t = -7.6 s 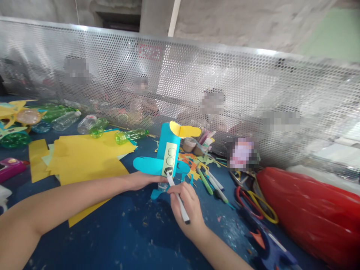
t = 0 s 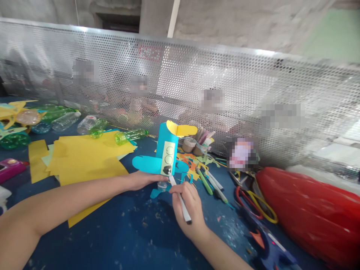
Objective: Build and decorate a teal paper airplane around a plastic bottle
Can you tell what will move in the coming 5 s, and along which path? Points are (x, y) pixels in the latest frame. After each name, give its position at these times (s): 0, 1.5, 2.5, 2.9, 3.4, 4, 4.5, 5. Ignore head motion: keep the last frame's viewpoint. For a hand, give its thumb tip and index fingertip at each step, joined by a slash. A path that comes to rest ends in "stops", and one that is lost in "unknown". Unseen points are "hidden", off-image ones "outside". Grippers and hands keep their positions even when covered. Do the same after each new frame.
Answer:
teal paper bottle airplane: (166, 156) (166, 156) (166, 156) (166, 156) (165, 156) (167, 157) (170, 161) (171, 162)
white marker with black tip: (180, 199) (182, 198) (182, 197) (181, 198) (182, 196) (179, 201) (189, 194) (186, 197)
left hand: (170, 178)/(171, 180) (168, 178)/(171, 177) (169, 178)/(173, 177) (167, 177)/(171, 176) (169, 177)/(172, 178) (170, 180)/(173, 179) (174, 186)/(177, 179) (171, 187)/(177, 179)
right hand: (176, 191)/(171, 195) (177, 191)/(171, 194) (178, 190)/(172, 192) (177, 190)/(172, 194) (178, 190)/(172, 193) (175, 194)/(169, 195) (182, 194)/(178, 185) (181, 190)/(176, 189)

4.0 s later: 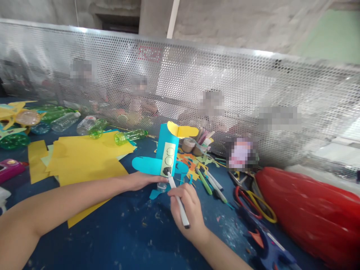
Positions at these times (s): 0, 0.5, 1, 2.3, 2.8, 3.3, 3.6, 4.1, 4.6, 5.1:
teal paper bottle airplane: (166, 157) (170, 161) stops
white marker with black tip: (178, 201) (188, 194) (186, 197) stops
left hand: (170, 180)/(173, 179) (173, 186)/(177, 179) stops
right hand: (174, 194)/(169, 195) (181, 194)/(177, 185) (181, 190)/(176, 189) stops

